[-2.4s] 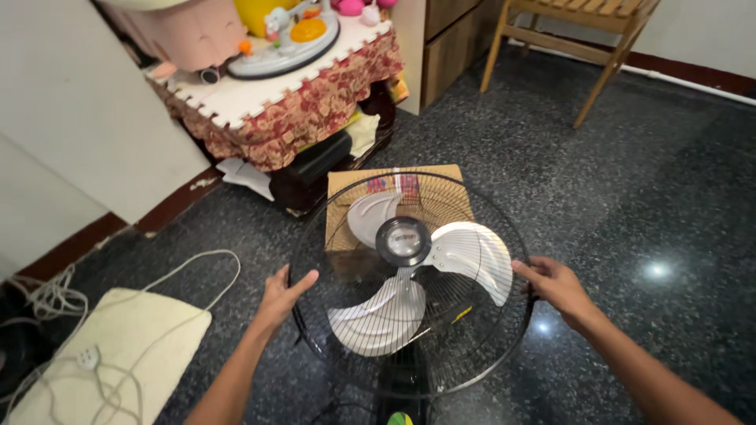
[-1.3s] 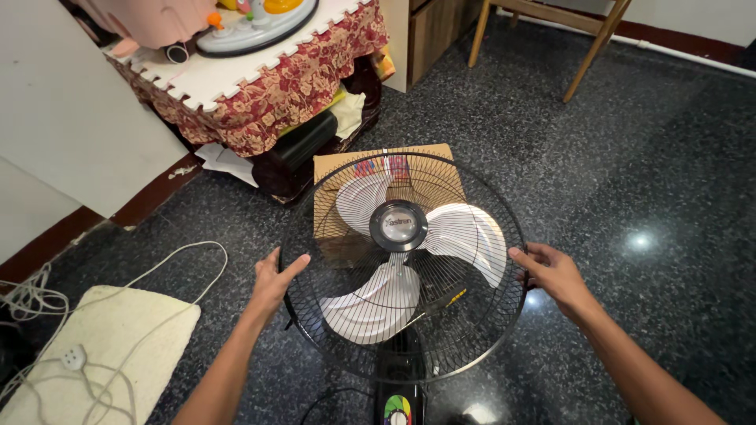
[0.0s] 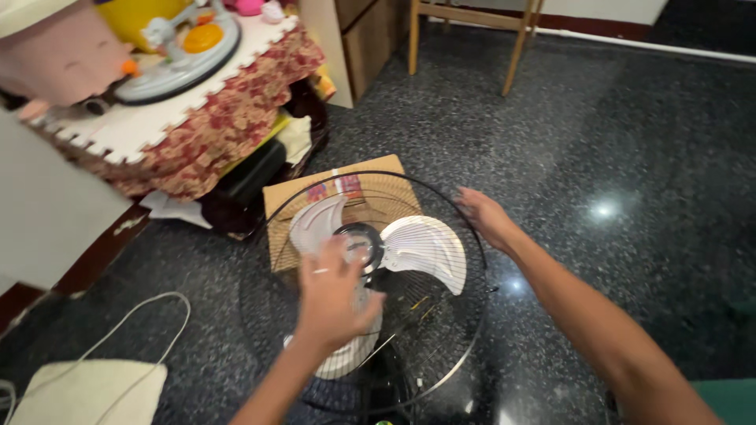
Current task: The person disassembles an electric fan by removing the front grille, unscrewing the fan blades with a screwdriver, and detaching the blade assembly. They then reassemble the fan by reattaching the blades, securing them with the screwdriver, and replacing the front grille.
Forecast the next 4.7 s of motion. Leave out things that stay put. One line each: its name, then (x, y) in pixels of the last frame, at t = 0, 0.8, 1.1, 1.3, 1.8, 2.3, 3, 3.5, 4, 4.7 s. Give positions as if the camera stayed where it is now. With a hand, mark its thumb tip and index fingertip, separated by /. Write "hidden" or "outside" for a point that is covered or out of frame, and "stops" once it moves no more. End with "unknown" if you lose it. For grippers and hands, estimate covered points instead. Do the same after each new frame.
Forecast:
left hand: (378, 298)/(359, 253) (490, 329)/(472, 246) (486, 350)/(484, 261) (485, 350)/(486, 264) (488, 347)/(492, 266) (487, 343)/(486, 263) (475, 336)/(468, 257) (481, 331)/(473, 258) outside/(377, 349) (402, 413)/(342, 364)
right hand: (466, 194)/(458, 190) (445, 198)/(432, 185) (443, 196)/(429, 185) (442, 196)/(428, 188) (440, 187)/(427, 185) (477, 226)/(462, 225) (491, 282)/(473, 274) (484, 272)/(472, 272) (424, 393)/(414, 340) (419, 393)/(401, 348)

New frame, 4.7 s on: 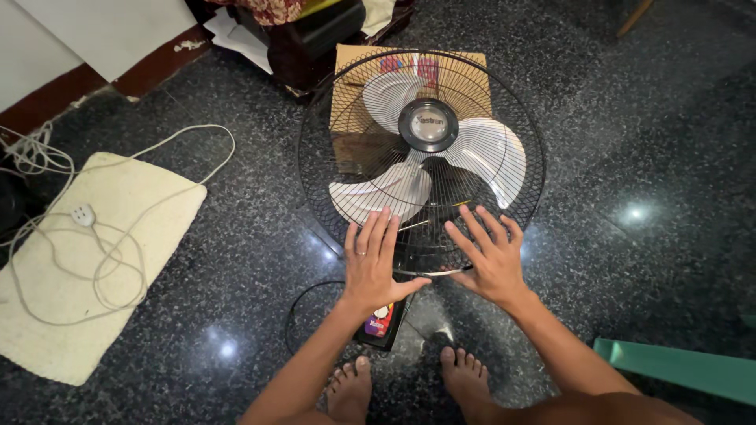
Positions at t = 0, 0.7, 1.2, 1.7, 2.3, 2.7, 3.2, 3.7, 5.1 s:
left hand: (428, 280)/(393, 218) (396, 248)/(369, 213) (291, 193)/(318, 180) (292, 193)/(332, 183) (295, 201)/(316, 183) (278, 142)/(283, 129) (293, 79)/(303, 79) (305, 77)/(311, 94) (469, 147)/(443, 90)
right hand: (446, 272)/(449, 225) (441, 276)/(444, 222) (345, 207)/(342, 144) (314, 201)/(323, 136) (319, 200)/(326, 138) (346, 172)/(349, 128) (360, 137)/(362, 91) (356, 136)/(363, 89) (499, 71)/(495, 63)

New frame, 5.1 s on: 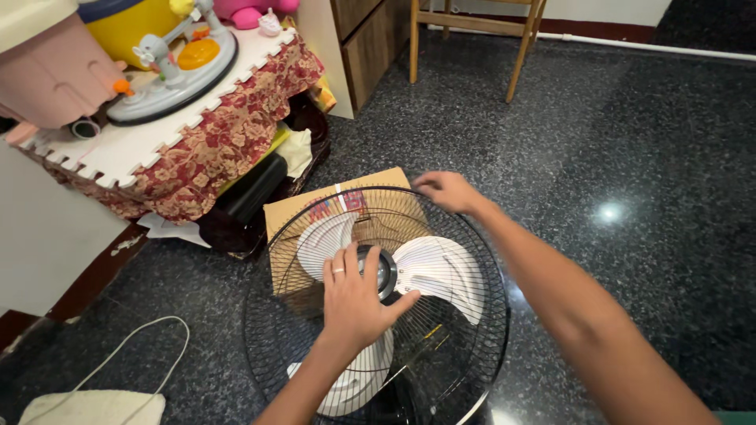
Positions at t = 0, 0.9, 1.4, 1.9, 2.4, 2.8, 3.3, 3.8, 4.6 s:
left hand: (416, 295)/(372, 249) (475, 261)/(442, 214) (470, 263)/(441, 219) (484, 320)/(474, 269) (484, 392)/(488, 313) (489, 383)/(481, 310) outside outside (364, 424)/(373, 424)
right hand: (421, 192)/(416, 184) (449, 203)/(441, 199) (466, 215)/(458, 206) (496, 310)/(492, 290) (495, 323)/(495, 310) (504, 318)/(510, 319) (463, 394)/(466, 366) outside/(409, 389) outside/(412, 393)

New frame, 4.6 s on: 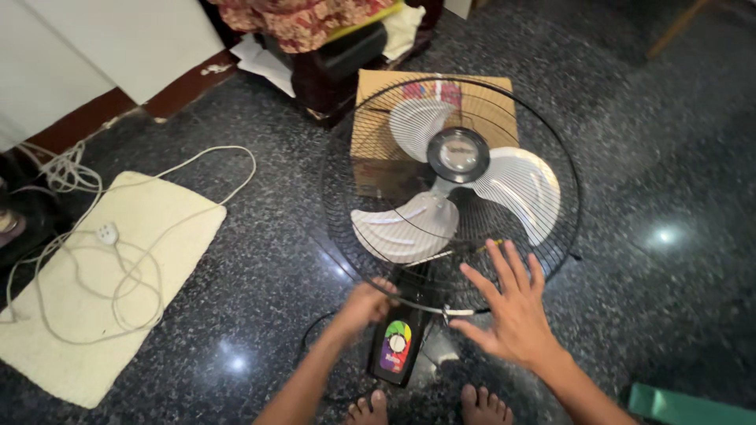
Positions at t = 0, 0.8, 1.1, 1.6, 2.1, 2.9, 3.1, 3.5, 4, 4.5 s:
black wire front fan grille: (457, 162) (457, 162) (457, 162) (457, 162) (457, 162) (457, 162) (457, 162) (445, 162) (452, 155) (523, 132)
left hand: (385, 290)/(392, 294) (311, 216)/(318, 240) (316, 214)/(305, 241) (312, 140)/(323, 154) (334, 109)/(337, 129) (335, 108)/(333, 122) (324, 114)/(323, 134) (339, 145)/(320, 127) (346, 139)/(323, 119) (378, 86)/(379, 62)
right hand: (454, 323)/(466, 266) (335, 254)/(333, 183) (340, 256)/(335, 186) (365, 223)/(369, 167) (378, 219)/(378, 163) (392, 215)/(387, 161) (475, 182)/(498, 139) (548, 196)/(576, 184) (547, 189)/(569, 173) (687, 187)/(651, 170)

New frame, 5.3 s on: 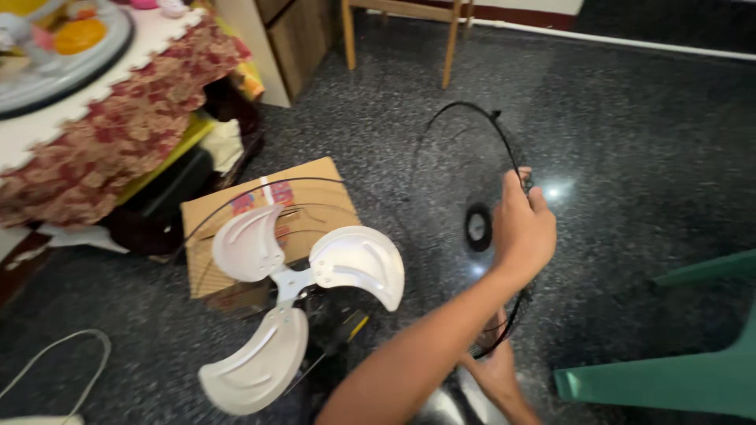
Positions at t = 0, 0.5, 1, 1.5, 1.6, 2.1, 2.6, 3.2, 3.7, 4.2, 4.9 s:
black wire front fan grille: (477, 228) (467, 246) (450, 254) stops
yellow and black screwdriver: (340, 341) (340, 341) (340, 341) (340, 341) (333, 357) (357, 339) (353, 342) (344, 339) (342, 339) (346, 337) (350, 338)
left hand: (538, 191)/(527, 175) (492, 273)/(499, 260) (285, 287)/(284, 274) (280, 304)/(277, 292) (279, 303)/(275, 293) (282, 299)/(282, 294) (291, 295)/(293, 296) stops
right hand: (466, 350)/(492, 304) (494, 316)/(505, 298) (502, 316)/(526, 311) (347, 368)/(327, 345) (336, 371)/(316, 351) (359, 356)/(358, 338) (353, 345)/(330, 317) (343, 345)/(321, 315) (342, 346)/(320, 316) (345, 348)/(327, 317) (345, 335)/(327, 327)

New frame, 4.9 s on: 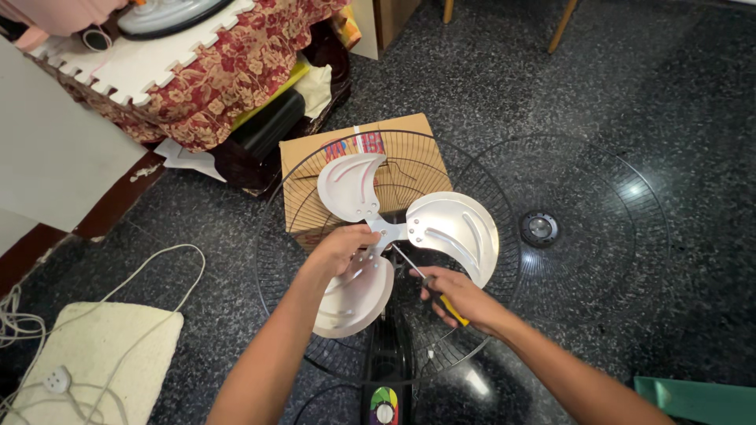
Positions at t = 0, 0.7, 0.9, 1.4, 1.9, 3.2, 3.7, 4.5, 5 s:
silver three-blade fan assembly: (385, 233) (386, 231) (387, 232) (386, 233) (386, 230) (385, 229) (385, 230) (381, 204) (439, 180)
left hand: (379, 235)/(378, 239) (379, 232)/(380, 237) (382, 231)/(380, 238) (378, 231)/(383, 235) (382, 233)/(378, 239) (379, 227)/(381, 230) (379, 226)/(381, 231) (374, 199)/(373, 208) (427, 187)/(433, 191)
right hand: (432, 283)/(413, 273) (421, 290)/(413, 283) (424, 285)/(413, 280) (428, 293)/(412, 276) (424, 288)/(411, 269) (426, 285)/(412, 271) (419, 290)/(412, 267) (420, 314)/(400, 290) (472, 270)/(463, 246)

